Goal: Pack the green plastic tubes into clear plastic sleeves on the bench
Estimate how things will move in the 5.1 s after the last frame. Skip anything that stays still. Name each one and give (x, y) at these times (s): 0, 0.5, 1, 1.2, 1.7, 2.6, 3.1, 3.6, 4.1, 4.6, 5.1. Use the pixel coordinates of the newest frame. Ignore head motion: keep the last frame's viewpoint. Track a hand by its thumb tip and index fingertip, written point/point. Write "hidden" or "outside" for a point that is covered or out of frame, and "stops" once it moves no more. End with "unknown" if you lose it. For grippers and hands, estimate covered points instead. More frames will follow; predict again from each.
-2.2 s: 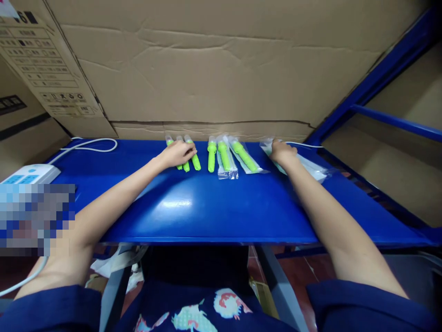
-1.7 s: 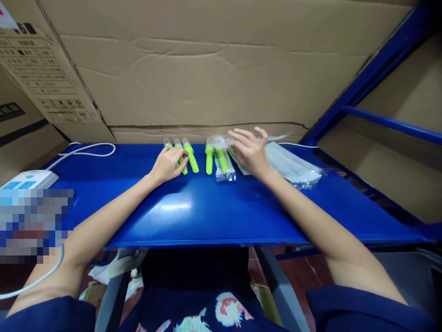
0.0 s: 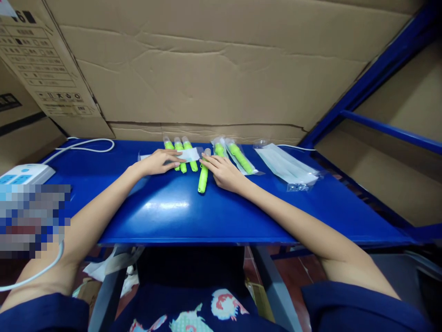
green plastic tube with clear cap: (204, 172) (205, 173) (201, 181) (199, 178) (197, 178) (208, 153) (209, 159) (213, 164) (213, 163) (210, 166) (211, 166)
clear plastic sleeve with paper insert: (171, 158) (172, 160) (165, 162) (166, 153) (154, 141) (154, 154) (162, 161) (155, 167) (156, 163) (156, 164) (154, 168)
left hand: (179, 164)/(185, 163) (180, 168)/(184, 155) (182, 173)/(184, 154) (182, 157)/(179, 143) (149, 120)/(160, 126) (169, 151)/(162, 141) (177, 166)/(190, 167) (183, 172)/(185, 151) (185, 171)/(187, 150) (184, 171)/(189, 156) (188, 171)/(190, 152)
right hand: (214, 172)/(199, 164) (210, 173)/(202, 167) (203, 181)/(197, 173) (203, 181)/(198, 169) (203, 180)/(196, 170) (218, 160)/(211, 148) (218, 159)/(212, 155) (220, 162)/(215, 160) (220, 162)/(214, 159) (218, 164)/(212, 161) (218, 163)/(212, 162)

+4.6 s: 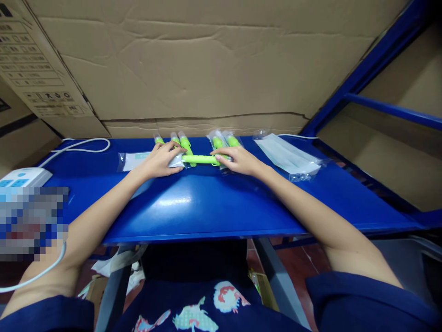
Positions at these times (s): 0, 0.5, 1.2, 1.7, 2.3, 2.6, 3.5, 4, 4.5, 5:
green plastic tube with clear cap: (209, 160) (209, 160) (210, 164) (217, 166) (212, 169) (202, 163) (185, 165) (183, 160) (178, 162) (174, 165)
clear plastic sleeve with paper insert: (152, 161) (150, 166) (153, 164) (158, 161) (153, 158) (152, 158) (158, 164) (159, 158) (157, 161) (163, 162)
left hand: (182, 167)/(186, 151) (186, 166)/(187, 147) (189, 170)/(191, 146) (179, 162)/(191, 151) (181, 165)/(189, 157) (178, 162)/(183, 154) (184, 167)/(186, 162) (182, 160)/(185, 155) (185, 163)/(185, 157) (191, 165)/(189, 160)
right hand: (216, 157)/(210, 155) (216, 157)/(210, 156) (216, 156)/(213, 163) (216, 158)/(217, 167) (213, 155)/(215, 166) (216, 165)/(212, 157) (204, 167)/(203, 162) (204, 161)/(207, 157) (204, 164)/(199, 156) (198, 168)/(201, 162)

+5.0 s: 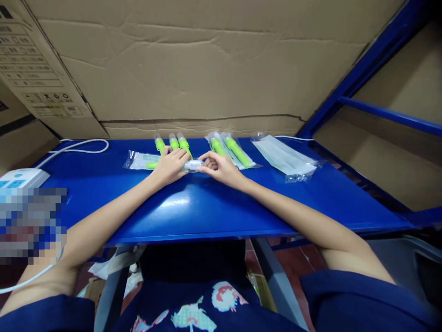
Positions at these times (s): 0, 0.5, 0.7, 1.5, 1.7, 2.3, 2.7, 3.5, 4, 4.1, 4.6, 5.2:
green plastic tube with clear cap: (173, 166) (165, 164) (163, 164) (166, 163) (171, 160) (188, 169) (196, 180) (192, 172) (192, 177) stops
clear plastic sleeve with paper insert: (162, 163) (160, 164) (160, 163) (163, 163) (170, 160) (186, 170) (193, 183) (191, 175) (191, 180) stops
left hand: (189, 166)/(188, 161) (185, 166)/(187, 163) (185, 167)/(189, 165) (189, 171)/(184, 152) (185, 165)/(179, 153) (190, 165)/(187, 158) (201, 172)/(198, 162) (196, 140)/(195, 140) (192, 145)/(194, 142) (191, 145)/(194, 142) (187, 143)/(190, 141) (194, 144)/(192, 142)
right hand: (196, 169)/(200, 163) (199, 174)/(189, 168) (196, 183)/(184, 169) (200, 168)/(192, 164) (205, 158)/(201, 155) (213, 149)/(214, 148) (212, 151)/(213, 146) (203, 136)/(206, 128) (199, 143)/(199, 142) (199, 145)/(199, 142) (200, 145)/(199, 144) (207, 143)/(210, 144)

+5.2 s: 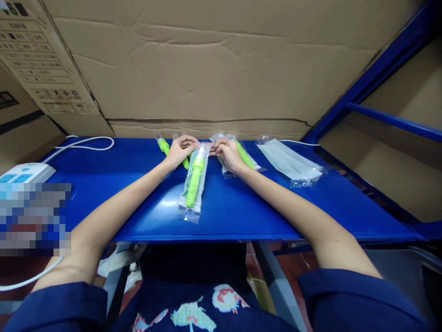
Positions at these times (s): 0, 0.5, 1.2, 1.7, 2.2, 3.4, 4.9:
green plastic tube with clear cap: (195, 178) (195, 178) (206, 181) (207, 181) (208, 179) (208, 170) (209, 152)
clear plastic sleeve with paper insert: (195, 181) (195, 182) (207, 186) (208, 186) (210, 183) (208, 171) (210, 155)
left hand: (199, 145)/(197, 143) (199, 140)/(196, 139) (205, 145)/(197, 154) (205, 144)/(195, 154) (200, 147)/(195, 156) (194, 155)/(196, 150) (195, 156)/(195, 152)
right hand: (213, 144)/(216, 146) (205, 143)/(203, 155) (207, 144)/(210, 158) (208, 143)/(214, 157) (203, 143)/(210, 155) (184, 192)/(191, 172) (254, 142)/(264, 131)

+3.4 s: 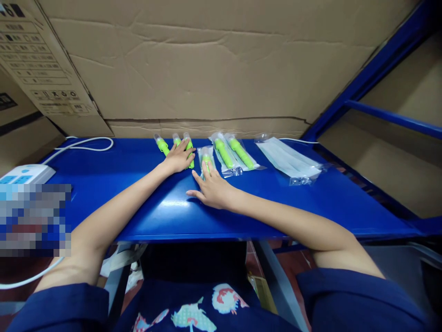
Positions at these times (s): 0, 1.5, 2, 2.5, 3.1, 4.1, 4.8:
green plastic tube with clear cap: (207, 169) (209, 152) stops
clear plastic sleeve with paper insert: (207, 170) (209, 154) stops
green plastic tube with clear cap: (189, 151) (188, 152) (183, 155) (183, 154) (183, 154) (183, 155) (221, 154)
clear plastic sleeve with paper insert: hidden (287, 157) (281, 158) (281, 158) (284, 146) (218, 161) (218, 163)
left hand: (194, 155)/(195, 149) (194, 155)/(194, 152) (184, 158)/(188, 154) (184, 158)/(187, 147) (188, 158)/(188, 153) (184, 155)/(181, 165) (204, 171)/(203, 169)
right hand: (184, 192)/(191, 171) (253, 141)/(263, 130) (265, 157)/(279, 146) (280, 154)/(280, 146) (289, 134)/(285, 136) (223, 161)/(219, 163) (236, 142)/(228, 138)

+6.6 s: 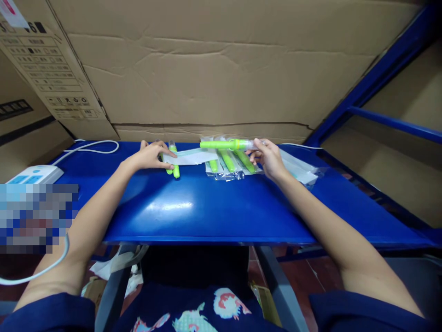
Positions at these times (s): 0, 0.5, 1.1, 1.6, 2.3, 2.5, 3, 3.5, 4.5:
green plastic tube with clear cap: (230, 145) (232, 148) (229, 150) (231, 150) (225, 154) (222, 156) (214, 160) (213, 159) (204, 158)
clear plastic sleeve with paper insert: (189, 158) (177, 156) (172, 161) (170, 166) (171, 171) (175, 172) (179, 171) (189, 167) (193, 162)
left hand: (175, 167)/(175, 158) (176, 160)/(174, 149) (188, 164)/(182, 162) (193, 164)/(191, 153) (196, 163)/(196, 158) (201, 168)/(200, 160) (205, 168)/(204, 161) (213, 164)/(213, 156) (219, 163)/(218, 153)
right hand: (252, 139)/(254, 146) (250, 141)/(254, 146) (248, 142)/(252, 147) (252, 140)/(254, 145) (246, 143)/(249, 150) (242, 145)/(245, 151) (232, 157)/(231, 153) (227, 160)/(233, 154) (227, 160)/(235, 158)

